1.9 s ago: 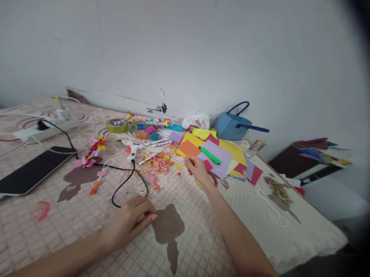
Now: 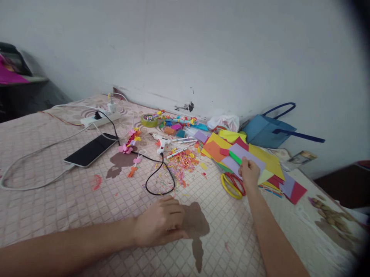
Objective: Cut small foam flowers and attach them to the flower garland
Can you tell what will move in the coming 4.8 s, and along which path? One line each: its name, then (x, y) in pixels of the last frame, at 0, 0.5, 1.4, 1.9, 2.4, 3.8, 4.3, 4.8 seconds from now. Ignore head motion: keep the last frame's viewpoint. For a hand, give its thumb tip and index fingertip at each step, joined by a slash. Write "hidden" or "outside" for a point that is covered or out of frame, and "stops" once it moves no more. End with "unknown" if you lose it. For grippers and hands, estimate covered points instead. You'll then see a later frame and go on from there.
small yellow craft square: (203, 166) (203, 166) (203, 166) (204, 163) (190, 179) (189, 182) stops
left hand: (191, 240)/(181, 231) (186, 228)/(185, 232) (186, 225)/(185, 231) (184, 212)/(185, 216) (192, 179)/(187, 182) (187, 187)/(190, 189) (190, 184)/(188, 186) (189, 183)/(185, 179)
right hand: (243, 157)/(242, 166) (226, 158)/(226, 160) (203, 163)/(202, 159) (204, 160)/(204, 161) (197, 173)/(193, 179) (193, 179)/(193, 186) (192, 181)/(192, 186) (192, 179)/(190, 188)

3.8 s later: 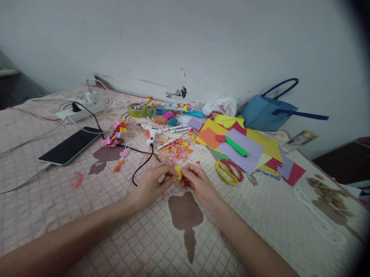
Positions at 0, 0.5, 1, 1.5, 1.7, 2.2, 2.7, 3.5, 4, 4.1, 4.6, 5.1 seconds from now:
left hand: (176, 178)/(179, 179) (178, 175)/(177, 177) (177, 174)/(174, 169) (176, 174)/(173, 167) (177, 174)/(174, 168) (178, 174)/(172, 179) (178, 176)/(173, 182) (178, 178)/(173, 184) (177, 178)/(173, 184) (177, 177)/(173, 184) (174, 170)/(172, 180) (175, 173)/(170, 179)
right hand: (181, 169)/(182, 176) (181, 171)/(182, 176) (181, 169)/(180, 178) (179, 172)/(179, 178) (178, 174)/(179, 179) (180, 171)/(179, 179) (179, 172)/(179, 180) (178, 172)/(179, 181) (178, 173)/(179, 180) stops

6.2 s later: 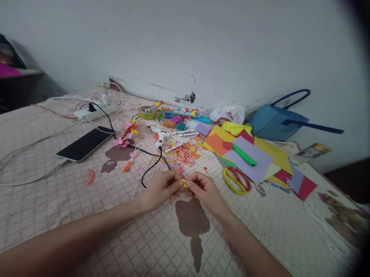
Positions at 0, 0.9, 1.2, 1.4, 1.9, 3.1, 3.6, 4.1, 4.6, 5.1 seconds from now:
small yellow craft square: (184, 183) (189, 177) (186, 182) (185, 182) (185, 185) (185, 182) stops
left hand: (185, 182)/(182, 189) (184, 176)/(178, 186) (187, 182)/(181, 187) (186, 179)/(182, 186) (186, 180)/(181, 187) (185, 180)/(182, 183) (185, 177)/(182, 183) (186, 180)/(184, 180) (183, 182)/(184, 181) (184, 186)/(185, 185)
right hand: (186, 182)/(187, 187) (191, 178)/(193, 184) (191, 177)/(189, 188) (188, 182)/(189, 188) (187, 183)/(187, 189) (186, 183)/(187, 187) (187, 183)/(188, 188) (186, 184)/(188, 189) (190, 182)/(193, 177) (190, 183)/(191, 180)

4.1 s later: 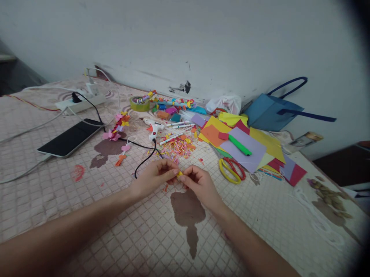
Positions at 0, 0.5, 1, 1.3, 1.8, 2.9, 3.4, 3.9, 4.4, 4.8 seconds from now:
small yellow craft square: (180, 174) (180, 174) (182, 174) (180, 174) (179, 177) (177, 178) (176, 182) (180, 176) stops
left hand: (180, 172)/(178, 172) (177, 175)/(178, 173) (179, 178)/(179, 177) (180, 175)/(177, 175) (181, 178)/(177, 171) (181, 180)/(178, 172) (176, 176)/(177, 178) (172, 164)/(164, 177) (181, 177)/(178, 179) (181, 176)/(177, 178)
right hand: (180, 176)/(183, 181) (185, 174)/(188, 169) (185, 175)/(185, 172) (182, 178)/(184, 169) (182, 177)/(182, 171) (180, 177)/(180, 175) (180, 181)/(177, 180) (185, 174)/(186, 168) (184, 175)/(183, 170) (183, 174)/(183, 177)

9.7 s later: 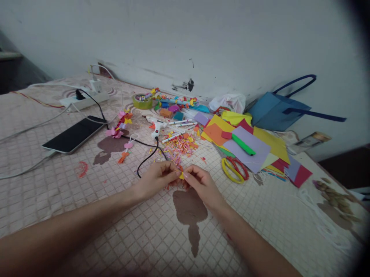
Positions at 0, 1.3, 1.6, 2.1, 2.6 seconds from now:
right hand: (183, 174)/(183, 180) (185, 172)/(185, 179) (187, 169)/(187, 176) (189, 168)/(188, 175) (185, 172)/(186, 176)

